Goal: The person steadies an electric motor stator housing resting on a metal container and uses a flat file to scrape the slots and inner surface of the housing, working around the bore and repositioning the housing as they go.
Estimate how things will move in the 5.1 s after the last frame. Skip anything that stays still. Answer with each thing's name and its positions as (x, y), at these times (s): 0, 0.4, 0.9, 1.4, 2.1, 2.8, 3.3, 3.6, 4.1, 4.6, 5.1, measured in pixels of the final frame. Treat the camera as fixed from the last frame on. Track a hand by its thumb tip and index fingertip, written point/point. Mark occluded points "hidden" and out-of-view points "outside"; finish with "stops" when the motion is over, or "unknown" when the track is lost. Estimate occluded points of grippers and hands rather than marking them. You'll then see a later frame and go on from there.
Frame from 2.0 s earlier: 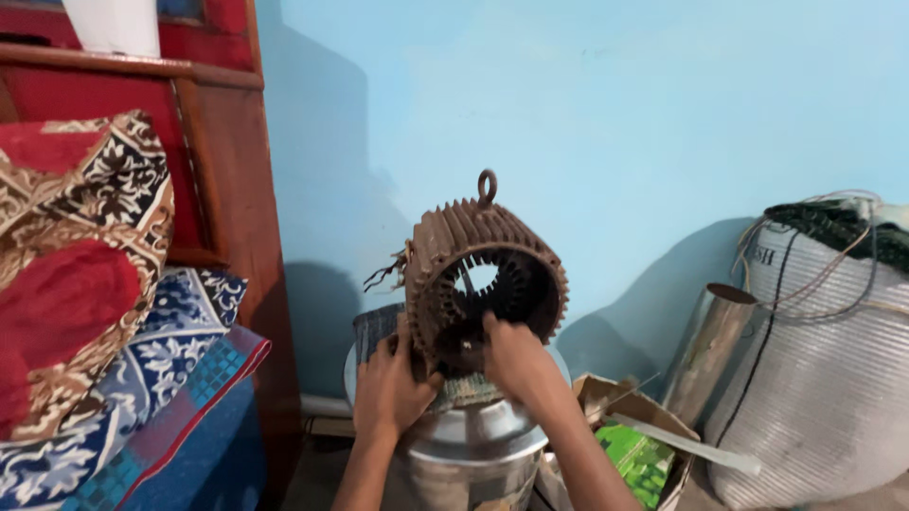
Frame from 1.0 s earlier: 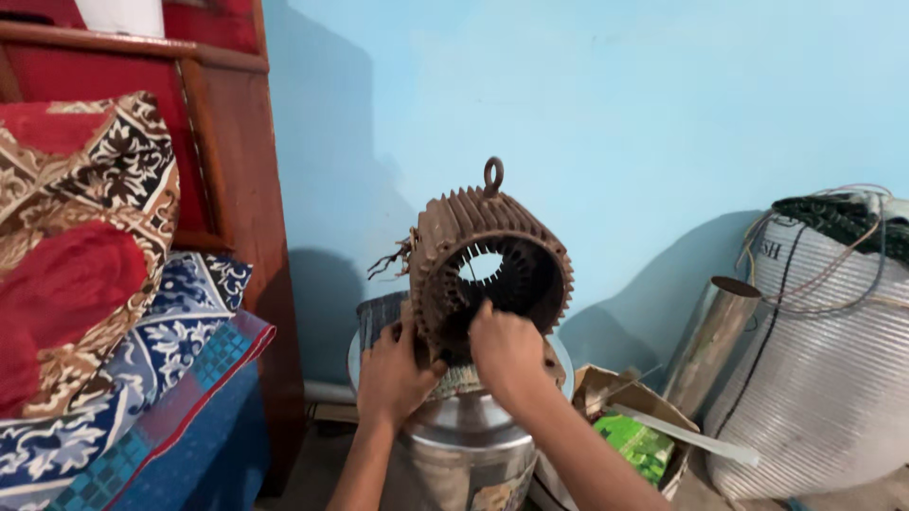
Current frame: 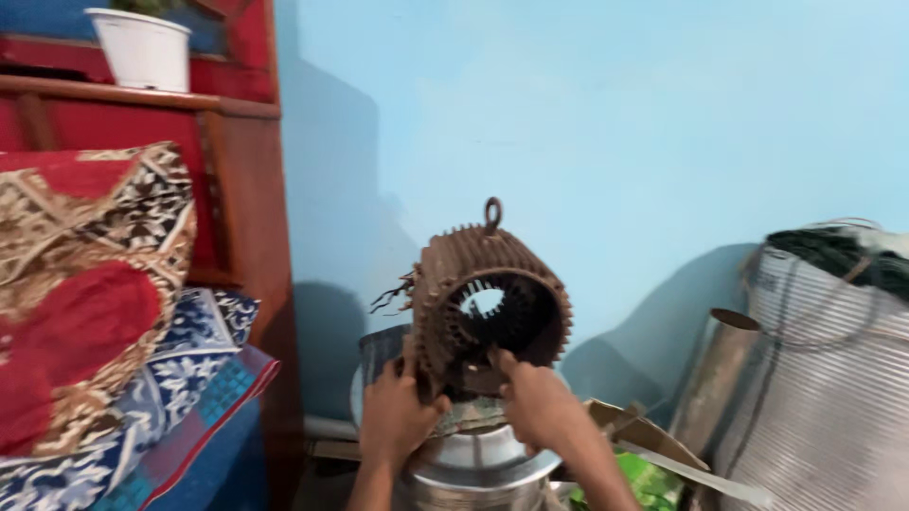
flat metal file: (487, 345) (488, 332) (492, 334) (490, 335) (503, 359) (487, 336) (503, 363) (486, 326) stops
right hand: (513, 387)/(507, 369) (491, 348)/(489, 338) (493, 340)/(495, 341) (496, 343)/(502, 349) (528, 383)/(526, 392) (497, 370)/(502, 367) (532, 402)/(536, 399) (493, 361)/(499, 378) (488, 350)/(492, 354) (491, 356)/(495, 356) (489, 358)/(493, 362)

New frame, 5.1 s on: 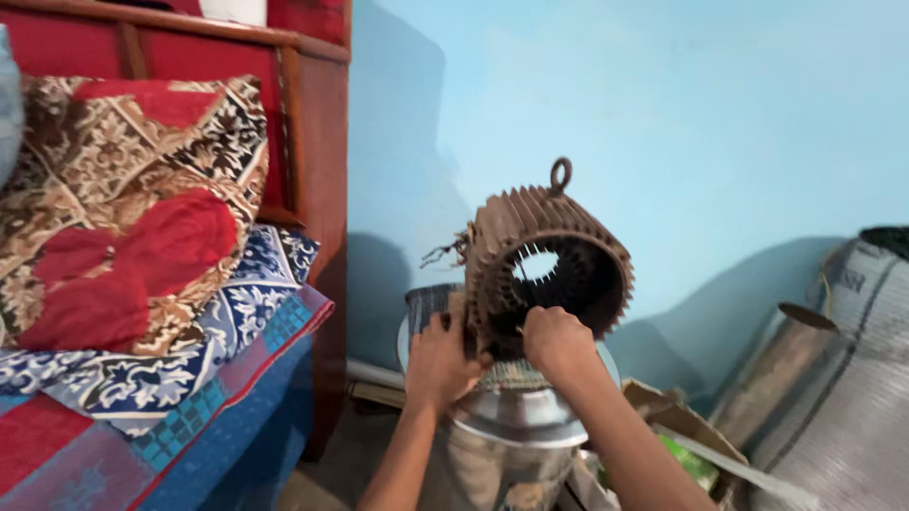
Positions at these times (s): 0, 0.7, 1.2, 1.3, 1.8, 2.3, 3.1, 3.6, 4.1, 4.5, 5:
flat metal file: (531, 295) (543, 334) (539, 335) (540, 324) (535, 304) (532, 303) (543, 334) (543, 332) (558, 354) (610, 361) (526, 287)
right hand: (532, 326)/(535, 331) (561, 381)/(561, 396) (546, 360)/(557, 371) (551, 353)/(558, 363) (534, 341)/(538, 342) (536, 335)/(537, 341) (557, 371)/(559, 394) (553, 365)/(561, 375) (585, 414)/(591, 435) (690, 478)/(684, 421) (538, 318)/(535, 317)

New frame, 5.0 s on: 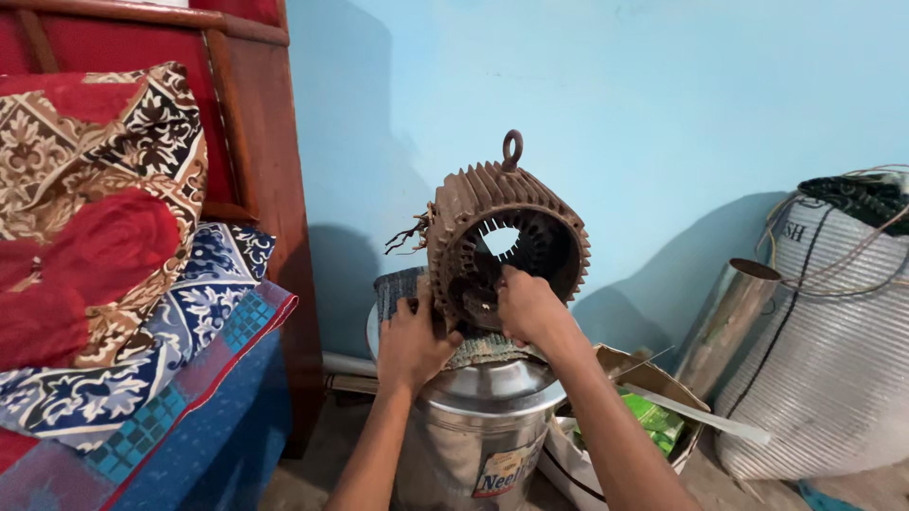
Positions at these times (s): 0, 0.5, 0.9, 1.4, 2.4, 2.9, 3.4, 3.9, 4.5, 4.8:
flat metal file: (491, 264) (488, 264) (490, 268) (488, 266) (494, 277) (500, 304) (497, 338) (481, 283) (502, 266) (499, 262)
left hand: (460, 338)/(429, 287) (461, 339)/(424, 277) (460, 338)/(427, 284) (456, 337)/(422, 277) (459, 340)/(426, 284) (458, 324)/(426, 274) (514, 388)/(497, 365) (474, 337)/(470, 333) (535, 313)/(528, 301) (522, 293)/(520, 296)
right hand: (505, 293)/(503, 293) (502, 307)/(503, 304) (491, 297)/(497, 280) (501, 311)/(498, 292) (519, 335)/(515, 294) (528, 365)/(516, 304) (547, 403)/(517, 390) (541, 166)/(541, 162) (509, 166)/(500, 176) (503, 172)/(499, 173)

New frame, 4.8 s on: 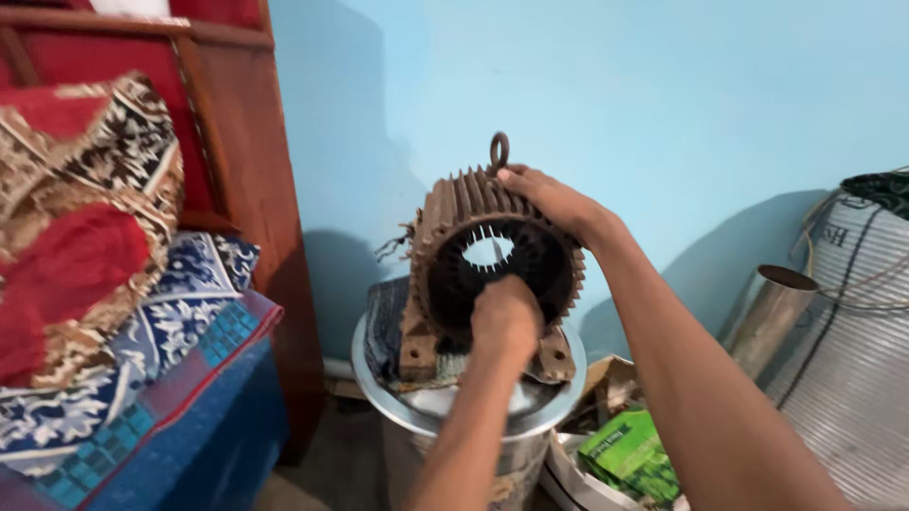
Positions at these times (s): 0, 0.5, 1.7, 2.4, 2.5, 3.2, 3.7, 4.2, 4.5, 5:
flat metal file: (500, 270) (503, 277) (507, 277) (505, 278) (512, 293) (503, 269) (506, 289) (500, 279) (509, 315) (504, 313)
left hand: (523, 302)/(523, 305) (535, 343)/(507, 305) (540, 349)/(516, 291) (545, 358)/(521, 304) (543, 338)/(509, 295) (518, 309)/(517, 301) (516, 313)/(506, 307) (520, 330)/(502, 305) (509, 367)/(493, 320) (513, 365)/(495, 311)

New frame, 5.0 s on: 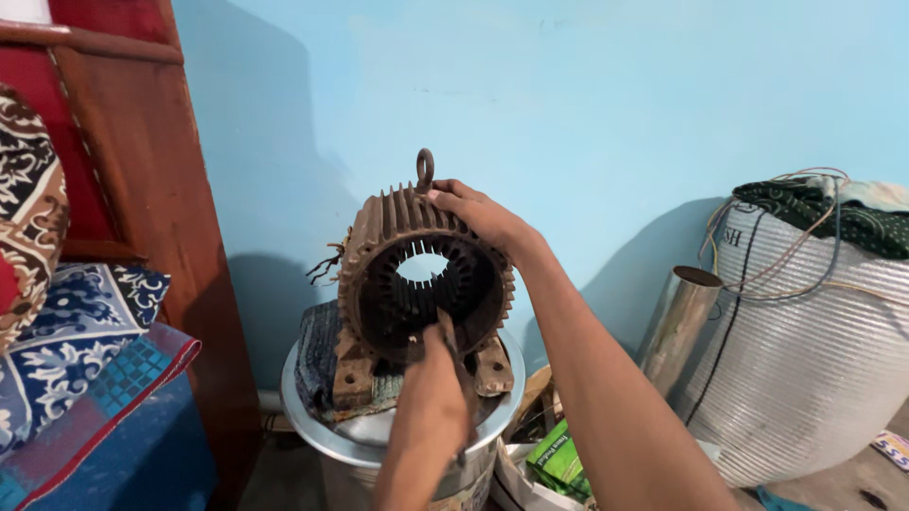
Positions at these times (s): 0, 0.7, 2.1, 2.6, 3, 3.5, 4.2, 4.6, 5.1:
flat metal file: (446, 328) (436, 289) (448, 294) (448, 289) (451, 291) (453, 291) (447, 290) (455, 308) (448, 289)
left hand: (457, 380)/(437, 327) (452, 329)/(423, 303) (469, 343)/(450, 315) (473, 328)/(463, 315) (472, 332)/(462, 320) (481, 322)/(463, 314) (474, 333)/(466, 320) (469, 334)/(458, 312) (473, 330)/(459, 321)

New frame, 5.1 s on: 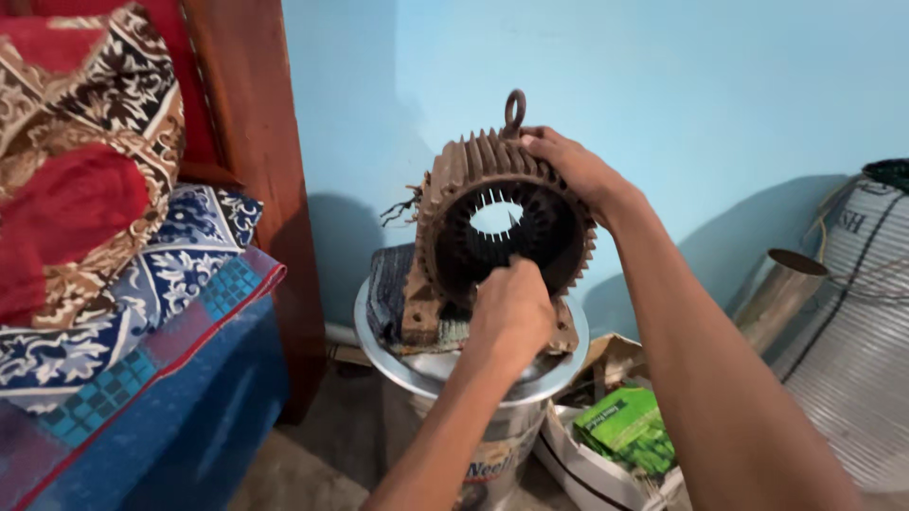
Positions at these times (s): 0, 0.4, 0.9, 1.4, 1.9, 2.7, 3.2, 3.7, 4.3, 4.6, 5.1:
flat metal file: (516, 246) (516, 247) (515, 232) (502, 251) (504, 246) (516, 278) (506, 255) (516, 263) (513, 256) (509, 255) (500, 248)
left hand: (537, 290)/(522, 280) (538, 287)/(536, 285) (541, 281)/(539, 271) (491, 296)/(488, 298) (518, 283)/(515, 279) (536, 331)/(522, 304) (534, 300)/(517, 297) (547, 324)/(529, 307) (534, 302)/(521, 298) (521, 325)/(517, 320) (531, 298)/(524, 303)

